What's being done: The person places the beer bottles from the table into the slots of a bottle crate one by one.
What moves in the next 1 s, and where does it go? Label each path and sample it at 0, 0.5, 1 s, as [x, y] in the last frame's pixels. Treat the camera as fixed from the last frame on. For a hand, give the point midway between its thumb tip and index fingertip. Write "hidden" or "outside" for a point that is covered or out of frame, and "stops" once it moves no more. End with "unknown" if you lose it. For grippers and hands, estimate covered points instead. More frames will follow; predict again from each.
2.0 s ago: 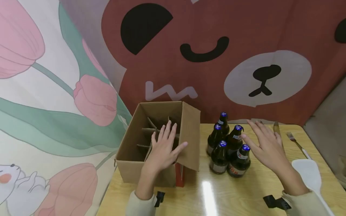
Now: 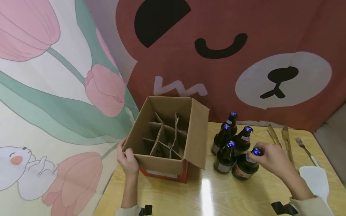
dark beer bottle with blue cap: [247, 165] [258, 157] [257, 141]
right hand: [254, 155] [267, 142] [266, 119]

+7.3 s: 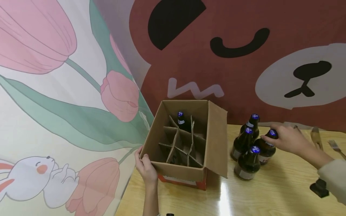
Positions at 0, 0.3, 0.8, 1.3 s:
dark beer bottle with blue cap: [265, 148] [266, 148] [276, 142] [284, 115]
right hand: [268, 134] [274, 138] [285, 126] [295, 93]

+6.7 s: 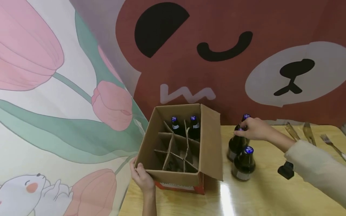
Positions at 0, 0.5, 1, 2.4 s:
dark beer bottle with blue cap: [237, 145] [236, 145] [236, 146] [214, 104]
right hand: [241, 135] [240, 135] [241, 134] [212, 74]

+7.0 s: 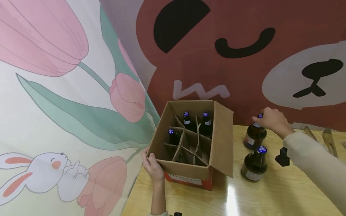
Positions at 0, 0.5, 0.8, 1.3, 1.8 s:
dark beer bottle with blue cap: [255, 134] [256, 135] [256, 136] [257, 131] [249, 117]
right hand: [258, 118] [261, 122] [262, 123] [264, 116] [256, 93]

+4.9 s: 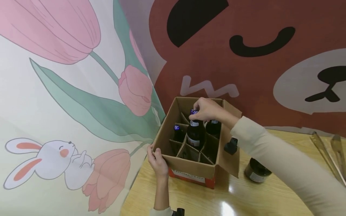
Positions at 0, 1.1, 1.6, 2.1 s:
dark beer bottle with blue cap: [196, 131] [196, 138] [197, 140] [198, 140]
right hand: [197, 116] [196, 130] [194, 133] [195, 133]

